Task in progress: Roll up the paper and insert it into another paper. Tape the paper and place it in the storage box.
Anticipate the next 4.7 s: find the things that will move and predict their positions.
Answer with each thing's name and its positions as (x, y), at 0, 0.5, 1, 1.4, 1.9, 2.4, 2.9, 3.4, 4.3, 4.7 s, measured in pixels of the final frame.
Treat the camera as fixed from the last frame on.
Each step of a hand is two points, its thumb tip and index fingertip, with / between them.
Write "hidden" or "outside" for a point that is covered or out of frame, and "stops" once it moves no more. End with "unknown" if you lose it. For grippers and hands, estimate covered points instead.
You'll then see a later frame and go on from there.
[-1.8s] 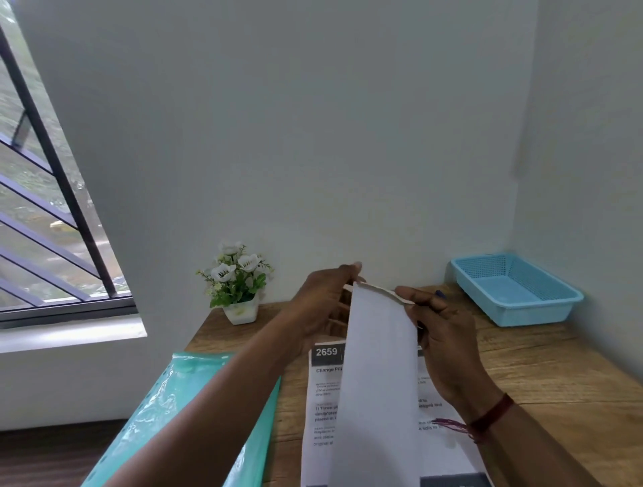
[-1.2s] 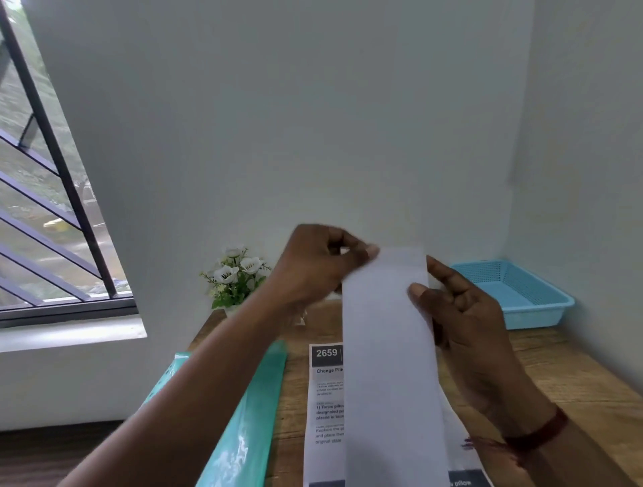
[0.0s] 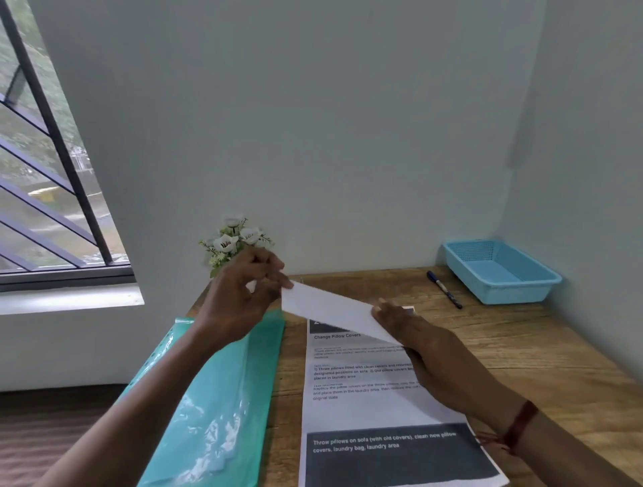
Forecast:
white envelope: (347, 314) (340, 369) (347, 374) (349, 379) (364, 388) (347, 378) stops
small piece of tape: hidden hidden hidden hidden hidden hidden hidden (298, 280) (414, 314) (411, 334)
left hand: (277, 296)/(290, 288) (269, 358)/(282, 350) (341, 366)/(339, 335) (354, 381)/(352, 341) (354, 378)/(348, 337) (299, 327)/(299, 315) (282, 320)/(292, 314) (281, 321)/(287, 307) (397, 321)/(394, 319) (389, 340)/(394, 335)
right hand: (407, 350)/(375, 307) (376, 384)/(359, 343) (357, 414)/(353, 354) (355, 408)/(348, 354) (330, 328)/(326, 315) (302, 288)/(298, 286) (297, 290)/(296, 284) (301, 281)/(299, 275) (417, 317)/(416, 320) (421, 337)/(425, 341)

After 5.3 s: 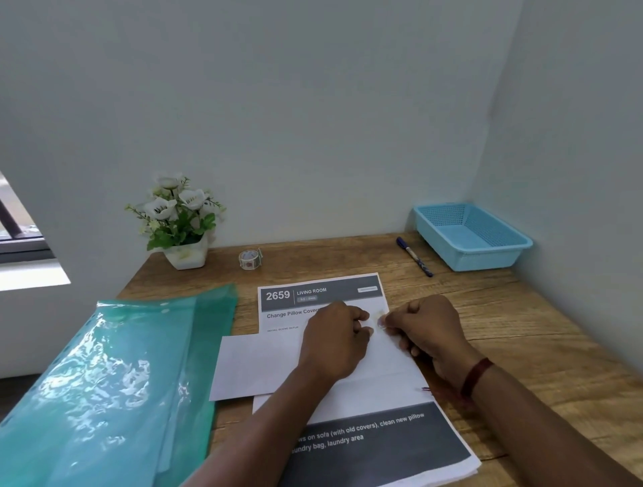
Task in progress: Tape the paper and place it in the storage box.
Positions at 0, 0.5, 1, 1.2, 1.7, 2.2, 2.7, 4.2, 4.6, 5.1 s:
white envelope: (298, 359) (300, 360) (303, 360) (302, 360) (302, 361) (302, 360) (301, 360) (325, 337) (359, 274) (462, 254)
small piece of tape: (376, 319) (378, 320) (380, 321) (381, 322) (382, 323) (380, 326) (381, 326) (408, 298) (415, 182) (487, 147)
left hand: (369, 321)/(368, 309) (379, 320)/(381, 308) (379, 317)/(382, 314) (379, 314)/(380, 313) (379, 317)/(378, 315) (369, 322)/(375, 310) (367, 325)/(374, 313) (256, 330)/(261, 320) (283, 306)/(285, 305) (425, 303)/(414, 290)
right hand: (381, 321)/(389, 329) (386, 320)/(388, 329) (385, 316)/(388, 330) (382, 317)/(388, 328) (384, 316)/(397, 315) (384, 321)/(400, 312) (376, 330)/(398, 312) (302, 405)/(311, 420) (327, 357)/(321, 386) (473, 320)/(470, 319)

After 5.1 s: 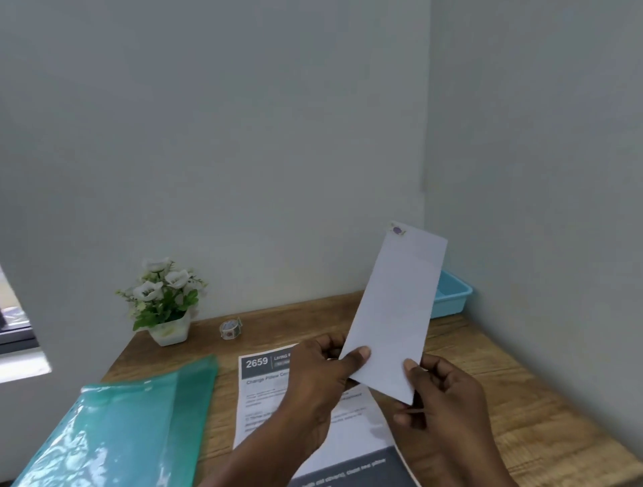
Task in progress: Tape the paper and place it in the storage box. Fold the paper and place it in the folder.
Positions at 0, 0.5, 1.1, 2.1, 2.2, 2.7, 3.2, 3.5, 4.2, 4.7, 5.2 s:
white envelope: (397, 309) (454, 302) (440, 280) (435, 290) stops
printed sheet headed 2659: (337, 427) (337, 427) (337, 427) (337, 427) (337, 427) (337, 427) (295, 437) (295, 425) (295, 419) (304, 424) (298, 428)
small piece of tape: (397, 230) (432, 233) (408, 253) hidden hidden hidden hidden hidden hidden hidden hidden
left hand: (370, 354)/(362, 343) (434, 362)/(431, 348) (448, 311)/(426, 300) (441, 303)/(425, 306) (440, 299)/(424, 305) (396, 319)/(397, 322) (258, 371)/(263, 356) (270, 402)/(253, 323) (274, 407)/(262, 327) (274, 413)/(256, 330) (276, 409)/(273, 345)
right hand: (409, 364)/(406, 363) (481, 349)/(476, 341) (475, 291)/(471, 295) (472, 280)/(463, 299) (478, 275)/(465, 297) (468, 283)/(461, 286) (337, 358)/(332, 348) (315, 370)/(307, 325) (316, 378)/(302, 330) (314, 381)/(312, 323) (324, 381)/(316, 354)

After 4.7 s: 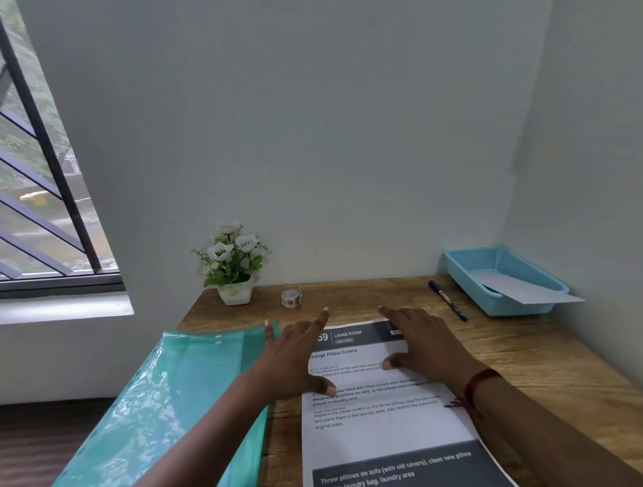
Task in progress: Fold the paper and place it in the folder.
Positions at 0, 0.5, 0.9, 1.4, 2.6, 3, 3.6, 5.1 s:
printed sheet headed 2659: (384, 407) (379, 410) (380, 429) (374, 437) (385, 421) (389, 452) (376, 467) (379, 425)
left hand: (339, 388)/(324, 303) (342, 384)/(341, 319) (341, 385)/(336, 371) (354, 395)/(350, 355) (352, 380)/(349, 326) (328, 409)/(358, 380) (370, 452)/(369, 393) (343, 389)/(346, 358)
right hand: (379, 362)/(379, 303) (390, 364)/(383, 335) (376, 377)/(378, 367) (359, 408)/(357, 360) (393, 370)/(385, 334) (402, 396)/(390, 378) (376, 460)/(366, 393) (398, 383)/(391, 353)

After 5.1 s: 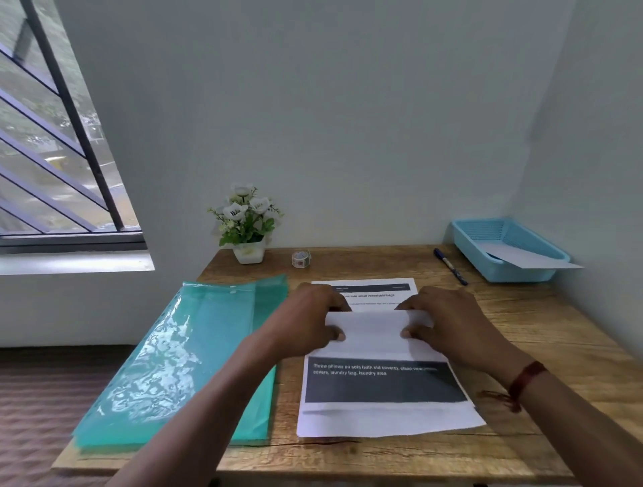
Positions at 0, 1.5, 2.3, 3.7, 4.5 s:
green plastic folder: (196, 356) (196, 356) (203, 358) (203, 346) (195, 344)
white envelope: hidden hidden hidden (220, 339) (224, 325)
left hand: (347, 333)/(351, 307) (360, 384)/(340, 335) (247, 362)/(224, 325) (197, 368)/(196, 317) (198, 369)/(188, 316)
right hand: (397, 329)/(393, 304) (397, 389)/(397, 335) (244, 349)/(246, 322) (265, 292)/(266, 287) (274, 271)/(270, 274)

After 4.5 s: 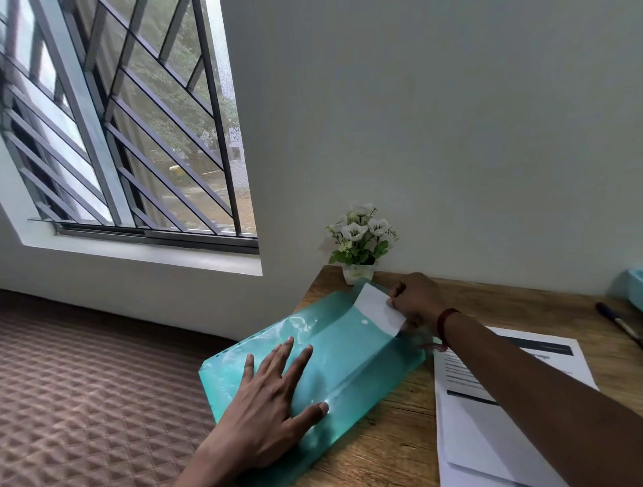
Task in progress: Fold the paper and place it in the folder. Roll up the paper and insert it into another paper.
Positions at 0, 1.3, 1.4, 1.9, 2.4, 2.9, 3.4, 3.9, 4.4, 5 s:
printed sheet headed 2659: (502, 442) (502, 442) (502, 442) (502, 442) (502, 442) (502, 442) (502, 442) (502, 442) (502, 442) (517, 465)
green plastic folder: (313, 370) (321, 389) (329, 368) stops
white envelope: (337, 351) (517, 282) (521, 294) (513, 315) (490, 338) (480, 352) (475, 352) (479, 337) (452, 329) (428, 315)
left hand: (325, 406)/(311, 340) (368, 400)/(329, 350) (381, 387)/(342, 337) (561, 373)/(574, 267) (533, 376)/(524, 284) (523, 398)/(516, 295) (506, 398)/(516, 297) (487, 381)/(506, 296) (465, 358)/(473, 296) (434, 347)/(442, 286)
right hand: (393, 302)/(390, 305) outside outside (621, 327)/(624, 331) (592, 335)/(603, 331) (579, 345)/(591, 337) (569, 338)/(565, 329) (572, 338)/(559, 334) (615, 321)/(605, 332) (545, 482)/(507, 396)

